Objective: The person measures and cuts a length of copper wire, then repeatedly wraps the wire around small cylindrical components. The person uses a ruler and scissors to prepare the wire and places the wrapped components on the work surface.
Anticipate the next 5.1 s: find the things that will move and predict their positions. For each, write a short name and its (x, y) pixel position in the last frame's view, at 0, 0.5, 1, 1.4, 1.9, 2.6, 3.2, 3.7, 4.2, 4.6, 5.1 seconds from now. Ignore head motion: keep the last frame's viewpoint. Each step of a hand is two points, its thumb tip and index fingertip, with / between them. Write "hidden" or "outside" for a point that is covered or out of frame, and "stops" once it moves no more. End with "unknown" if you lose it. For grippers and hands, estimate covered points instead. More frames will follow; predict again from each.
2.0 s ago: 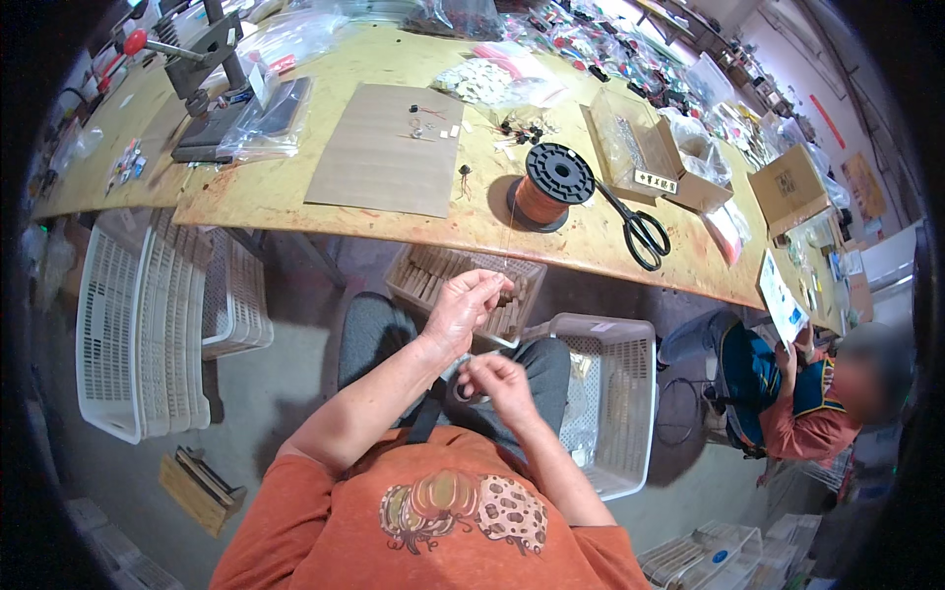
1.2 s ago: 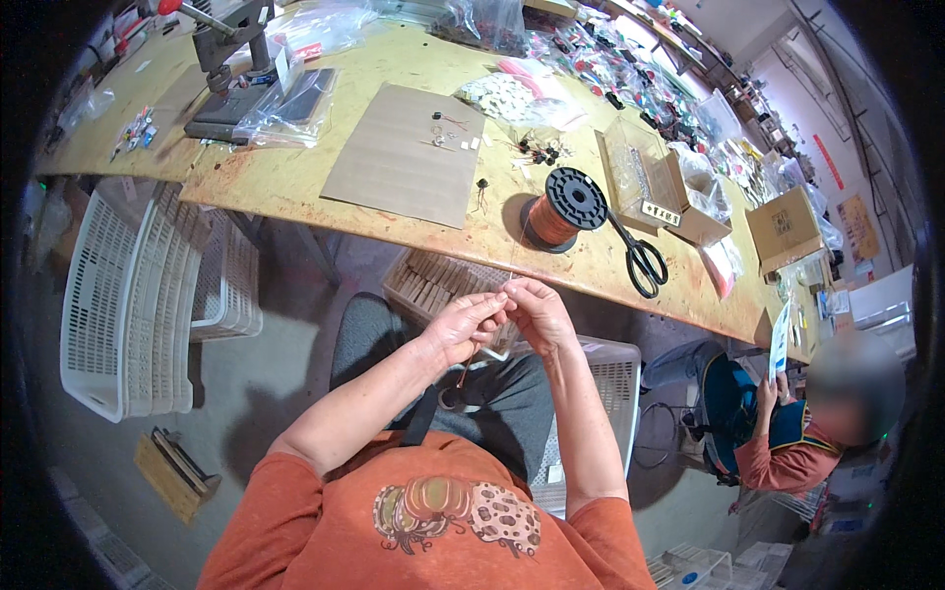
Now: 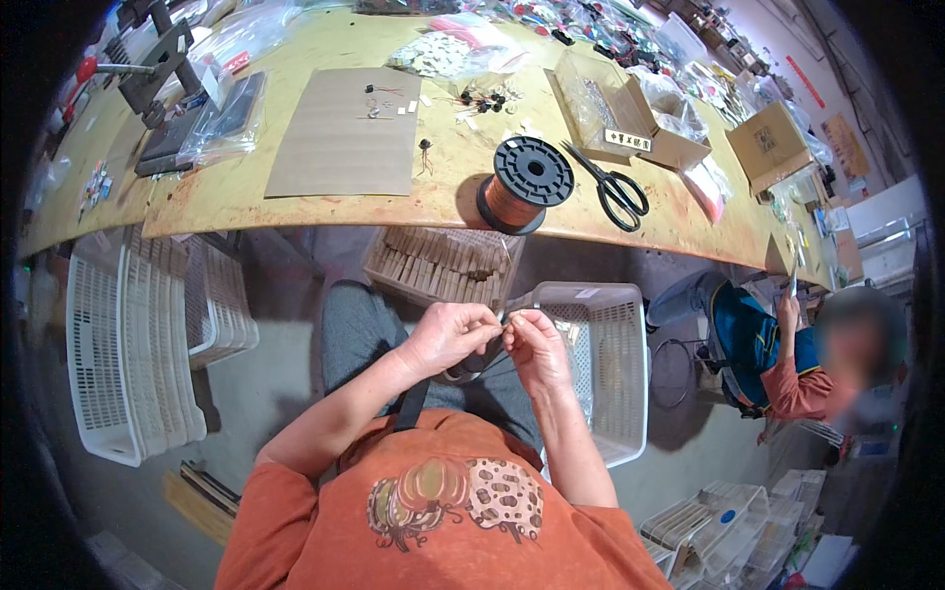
length of thin copper wire: (502, 319) (490, 323) (492, 316) (495, 304) (487, 304) (487, 303) (482, 295) (487, 286) (476, 262) (467, 240) (428, 260)
left hand: (495, 331)/(496, 336) (481, 335)/(481, 339) (475, 320)/(471, 312) (480, 300)/(476, 293) (476, 299)/(472, 291) (481, 294)/(480, 289) (494, 279)/(499, 272) (485, 289)/(493, 294) (479, 230)/(491, 234) (468, 237)/(476, 242) (424, 254)/(433, 261)
right hand: (519, 318)/(519, 317) (509, 324)/(507, 321) (499, 322)/(500, 325) (505, 309)/(494, 310) (498, 308)/(486, 316) (491, 311)/(479, 317) (485, 309)/(481, 314) (478, 312)/(476, 318) (467, 320)/(467, 327) (516, 247)/(555, 214) (542, 199)/(528, 151)

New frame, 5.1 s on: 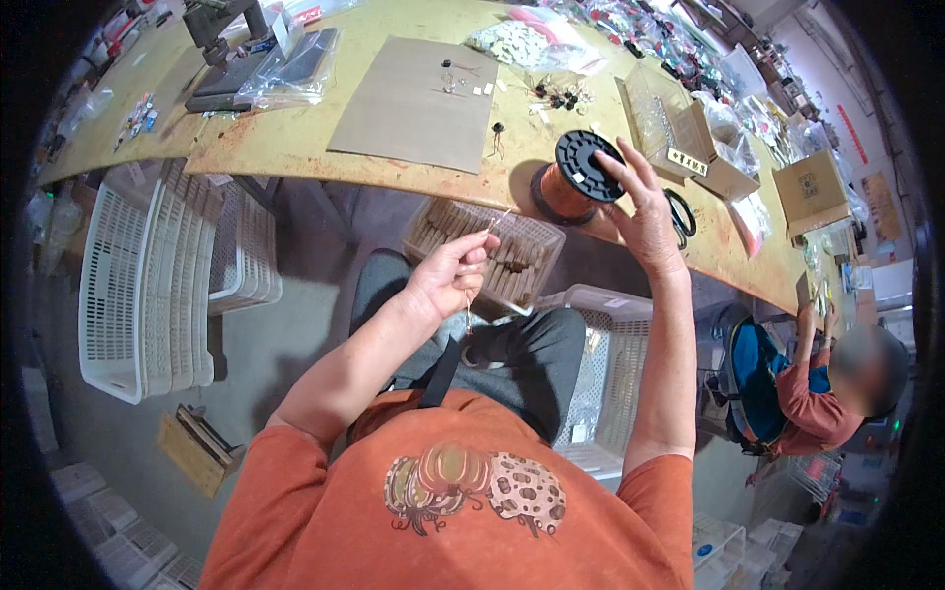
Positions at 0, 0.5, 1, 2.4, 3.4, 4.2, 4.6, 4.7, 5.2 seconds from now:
black scissors: (678, 214) (678, 214) (662, 200) (522, 241) (544, 335) (564, 362) (563, 360) stops
length of thin copper wire: (486, 240) (488, 242) (488, 252) (493, 225) (481, 273) (491, 286) (496, 303) (499, 314) (511, 347)
left hand: (483, 234)/(491, 243) (485, 239)/(495, 247) (480, 249)/(486, 256) (480, 236)/(498, 233) (458, 266)/(482, 277) (476, 290)/(496, 317) (487, 310)/(499, 326) (492, 325)/(503, 333) (499, 357)/(506, 353)
right hand: (607, 203)/(604, 155) (583, 273)/(583, 266) (669, 222)/(678, 196) (517, 257)/(512, 246) (577, 335)/(518, 355) (574, 375)/(513, 385) (574, 373)/(509, 380) (576, 374)/(506, 379) (590, 371)/(509, 389)

